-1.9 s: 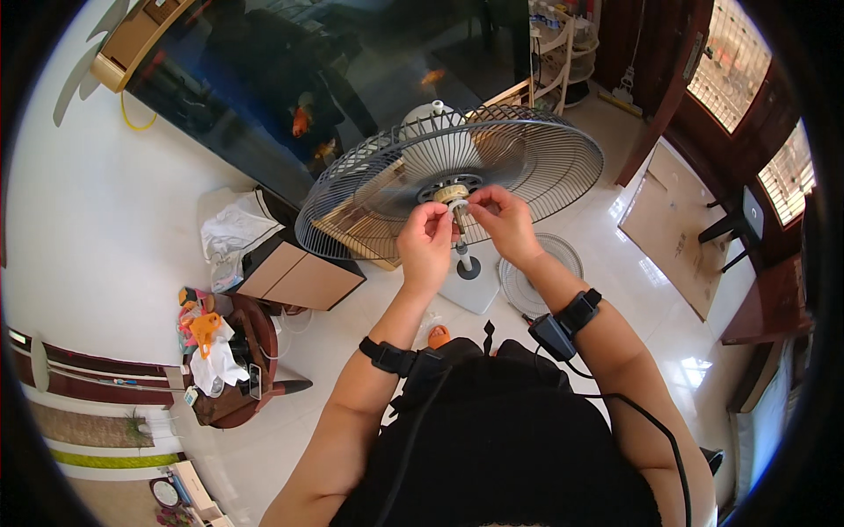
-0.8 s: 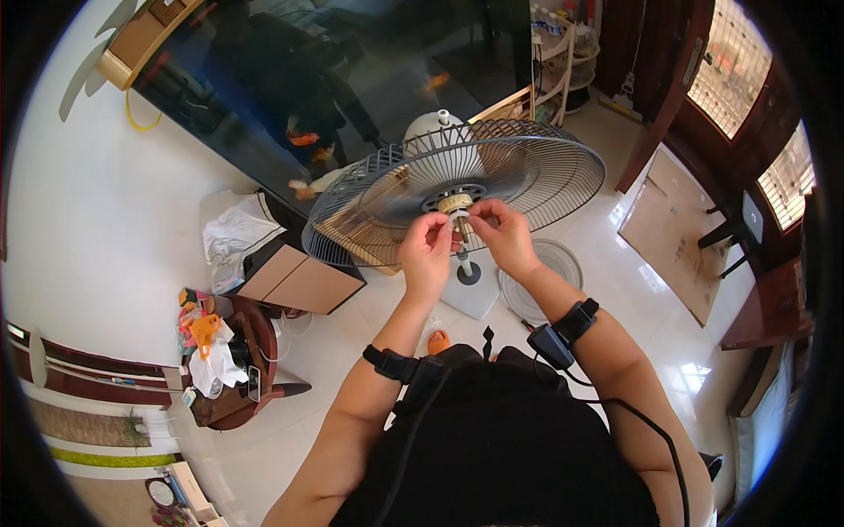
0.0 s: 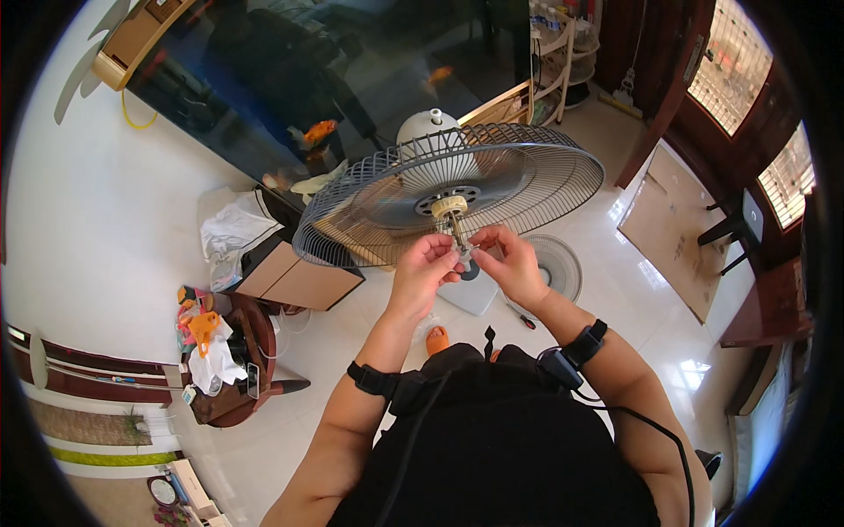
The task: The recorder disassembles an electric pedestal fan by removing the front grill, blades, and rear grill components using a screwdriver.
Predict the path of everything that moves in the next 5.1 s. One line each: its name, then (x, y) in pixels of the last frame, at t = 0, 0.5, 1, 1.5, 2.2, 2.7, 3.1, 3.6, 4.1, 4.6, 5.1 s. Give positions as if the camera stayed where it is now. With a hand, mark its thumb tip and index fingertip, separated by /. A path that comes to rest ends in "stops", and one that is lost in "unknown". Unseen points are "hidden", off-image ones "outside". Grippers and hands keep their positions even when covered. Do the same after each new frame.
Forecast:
small white plastic ring: (464, 248) (463, 244) (452, 222) (452, 213) (462, 215) (461, 214) (460, 211) (462, 213) (467, 222) stops
left hand: (453, 252)/(453, 242) (458, 260)/(454, 243) (442, 244)/(436, 227) (442, 227)/(437, 212) (246, 252)/(275, 210) (328, 114)/(380, 101) (418, 150)/(440, 98) (420, 162)/(442, 103) stops
right hand: (475, 255)/(476, 241) (473, 249)/(472, 238) (461, 228)/(464, 218) (464, 213)/(469, 218) (467, 221)/(475, 217) (452, 229)/(472, 216) (450, 222)/(472, 214) (451, 225)/(472, 217) (456, 232)/(478, 213) stops

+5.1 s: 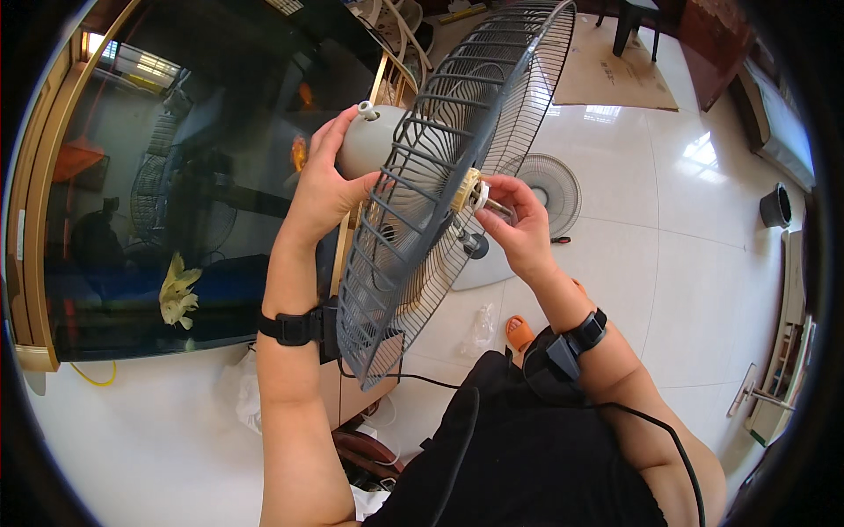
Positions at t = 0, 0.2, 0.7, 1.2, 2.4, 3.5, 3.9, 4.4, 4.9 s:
small white plastic ring: (480, 195) (478, 195) (472, 194) (458, 195) (468, 188) stops
right hand: (478, 215)/(484, 179) (477, 214)/(483, 180) (470, 210)/(478, 178) (458, 212)/(474, 180) (461, 208)/(473, 182) stops

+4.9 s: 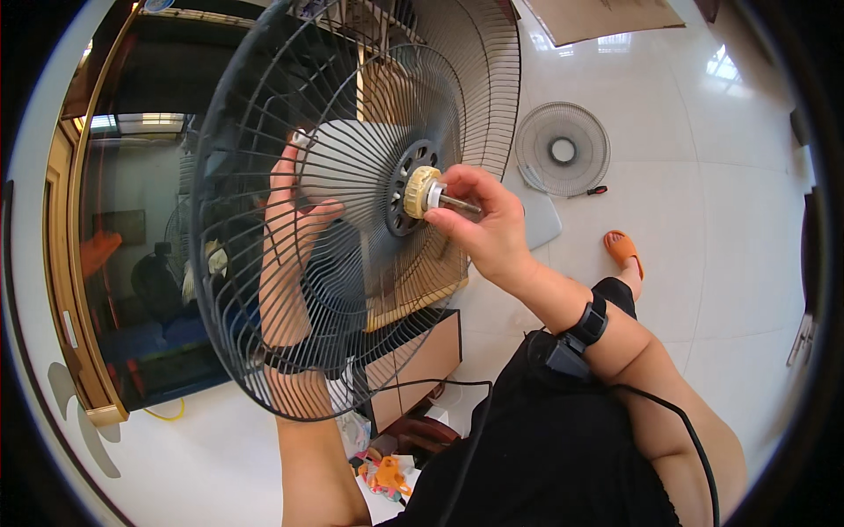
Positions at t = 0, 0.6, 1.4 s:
small white plastic ring: (435, 196) (443, 177) (452, 177)
right hand: (433, 217)/(443, 183) (448, 198)/(449, 160) (453, 196)/(460, 161)

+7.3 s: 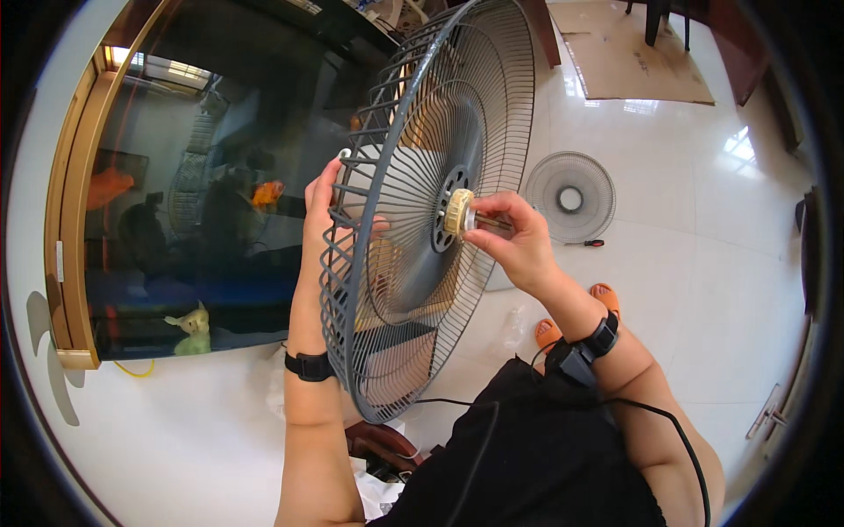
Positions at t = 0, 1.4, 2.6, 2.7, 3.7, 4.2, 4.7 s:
small white plastic ring: (470, 219) (494, 214) (498, 209) (498, 209) (495, 209) stops
left hand: (392, 224)/(340, 160) (412, 222)/(358, 159) (405, 214)/(361, 155) (408, 215)/(361, 156) stops
right hand: (467, 237)/(473, 209) (488, 233)/(495, 203) (493, 228)/(506, 207) (492, 228)/(506, 207) (493, 227)/(501, 200) (491, 226)/(500, 195) (488, 230)/(495, 201)

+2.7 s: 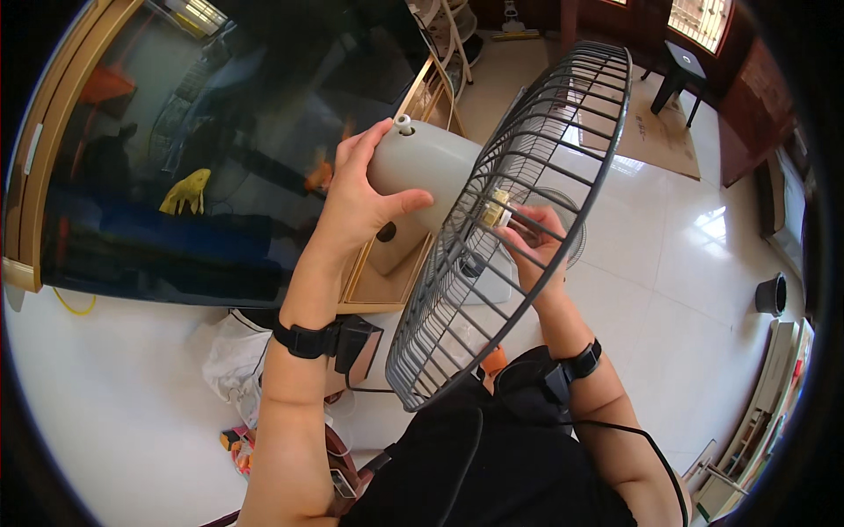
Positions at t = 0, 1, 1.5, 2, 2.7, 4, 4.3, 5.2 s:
small white plastic ring: (505, 215) (504, 214) (504, 214) (500, 217) (504, 222) (504, 227) (528, 235) (569, 249)
small clear plastic cup: hidden hidden hidden hidden (522, 245) (519, 252) (534, 264) (609, 255)
left hand: (426, 196)/(391, 126) (433, 200)/(389, 123) (432, 198)/(388, 122) (432, 199)/(389, 122) (422, 193)/(390, 121) (391, 194)/(372, 126) (400, 198)/(364, 128) (557, 316)/(569, 265)
right hand: (497, 231)/(512, 215) (496, 231)/(512, 207) (498, 229)/(513, 201) (494, 232)/(506, 206) (499, 239)/(512, 214) (506, 239)/(511, 217) (532, 243)/(531, 226) (586, 265)/(581, 214)

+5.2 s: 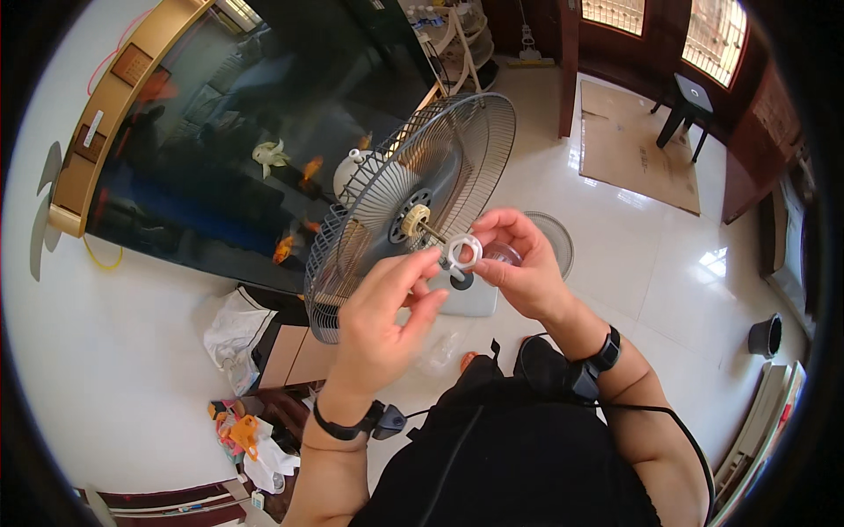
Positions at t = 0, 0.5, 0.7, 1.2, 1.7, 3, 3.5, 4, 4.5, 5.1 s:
small white plastic ring: (463, 252) (481, 254) (480, 249) (462, 242) (471, 239) (478, 295) (442, 368) (417, 333) (487, 366) (590, 381)
small clear plastic cup: (500, 260) (516, 265) (515, 261) (504, 255) hidden (491, 300) (463, 353) (427, 375) (441, 359) (550, 361)
left hand: (435, 295)/(432, 256) (480, 276)/(473, 237) (480, 269)/(472, 231) (457, 253)/(453, 246) (459, 237)/(467, 245) (462, 317)/(454, 307) (424, 378)/(418, 360) (437, 391)/(421, 363) (405, 360)/(446, 335) (521, 357)/(536, 318)
right hand: (477, 265)/(477, 226) (505, 251)/(493, 230) (505, 246)/(491, 227) (491, 246)/(478, 227) (486, 237)/(481, 229) (497, 301)/(481, 278) (464, 380)/(437, 346) (437, 339)/(426, 320) (494, 384)/(499, 343) (552, 383)/(568, 361)

